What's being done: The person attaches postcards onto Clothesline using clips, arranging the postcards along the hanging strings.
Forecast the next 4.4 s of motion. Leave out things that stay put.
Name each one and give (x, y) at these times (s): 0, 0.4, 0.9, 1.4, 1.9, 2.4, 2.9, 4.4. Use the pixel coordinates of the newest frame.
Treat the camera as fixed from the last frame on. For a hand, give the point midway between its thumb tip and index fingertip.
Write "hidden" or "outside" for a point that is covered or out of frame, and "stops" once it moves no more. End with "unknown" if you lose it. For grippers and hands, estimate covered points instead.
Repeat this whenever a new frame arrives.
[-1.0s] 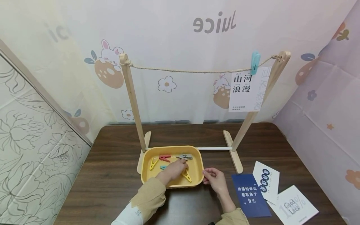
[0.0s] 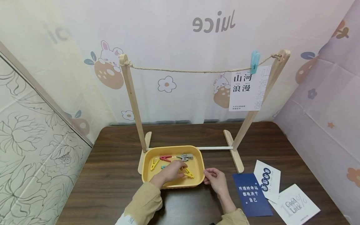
yellow clothespin: (187, 173) (185, 169) (182, 166) (181, 166) (180, 165) (179, 167) stops
left hand: (192, 172) (191, 169) (191, 168) (189, 167) (187, 166) (185, 168) stops
right hand: (210, 172) (211, 171) (222, 174) (240, 179) (256, 184) (259, 189) (261, 191) (263, 192)

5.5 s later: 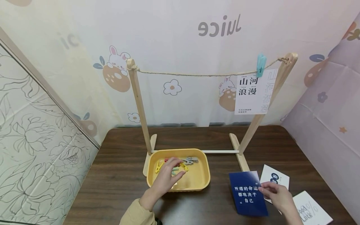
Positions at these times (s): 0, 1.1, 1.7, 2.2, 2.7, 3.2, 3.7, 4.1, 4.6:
yellow clothespin: (184, 167) (188, 157) (195, 142) (203, 123) (208, 108) (212, 92) (215, 76) (218, 67) (221, 59)
navy postcard with white text: (248, 193) (236, 161) (229, 145) (225, 130) (222, 118) (219, 112) (219, 106) (220, 102) (220, 99)
left hand: (191, 169) (196, 159) (204, 143) (212, 122) (218, 105) (223, 88) (226, 70) (229, 60) (232, 52)
right hand: (266, 190) (257, 159) (250, 143) (246, 128) (242, 116) (239, 109) (239, 103) (240, 99) (240, 96)

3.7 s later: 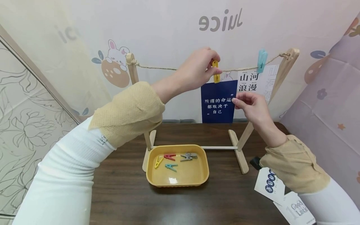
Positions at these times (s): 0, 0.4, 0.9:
yellow clothespin: (216, 72) (219, 62) (222, 55)
left hand: (227, 66) (230, 56) (233, 47)
right hand: (239, 99) (240, 95) (240, 92)

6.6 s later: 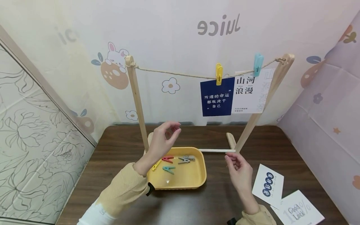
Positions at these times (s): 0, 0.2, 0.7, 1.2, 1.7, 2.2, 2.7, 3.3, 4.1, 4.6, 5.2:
teal clothespin: (169, 169) (169, 169) (169, 169) (169, 169) (170, 167) (170, 167) (171, 167) hidden hidden hidden (166, 163)
left hand: (186, 129) (184, 135) (180, 148) (179, 161) (179, 167) (179, 167) (178, 168) (177, 172) (177, 171) (179, 165) (179, 161)
right hand: (234, 158) (231, 160) (222, 164) (214, 164) (212, 163) (211, 164) (210, 165) (210, 165) (210, 165) (213, 167) (238, 174)

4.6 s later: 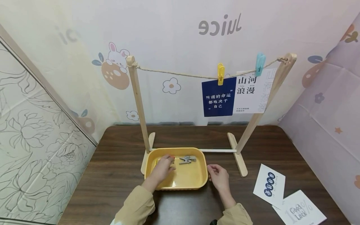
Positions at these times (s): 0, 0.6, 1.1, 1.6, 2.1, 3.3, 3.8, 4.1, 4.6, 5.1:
white postcard with blue circles: (270, 184) (270, 184) (270, 184) (270, 184) (270, 184) (270, 185) (271, 186) (270, 184) (269, 179) (263, 172)
right hand: (214, 168) (240, 174) (261, 180) (278, 185) (281, 190) (280, 193) (285, 196) (287, 196) (289, 186) (285, 177)

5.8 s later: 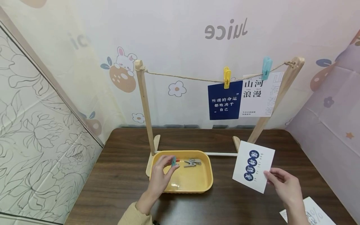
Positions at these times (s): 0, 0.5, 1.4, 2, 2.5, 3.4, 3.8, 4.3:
teal clothespin: (174, 162) (176, 158) (184, 145) (191, 131) (192, 116) (192, 94) (191, 82) (191, 71)
white postcard with blue circles: (253, 166) (237, 160) (212, 143) (205, 128) (198, 119) (194, 108) (194, 106) (192, 104)
left hand: (183, 163) (185, 160) (193, 147) (200, 133) (200, 117) (200, 89) (199, 75) (199, 63)
right hand: (273, 172) (256, 164) (230, 147) (223, 132) (216, 123) (211, 112) (210, 109) (209, 107)

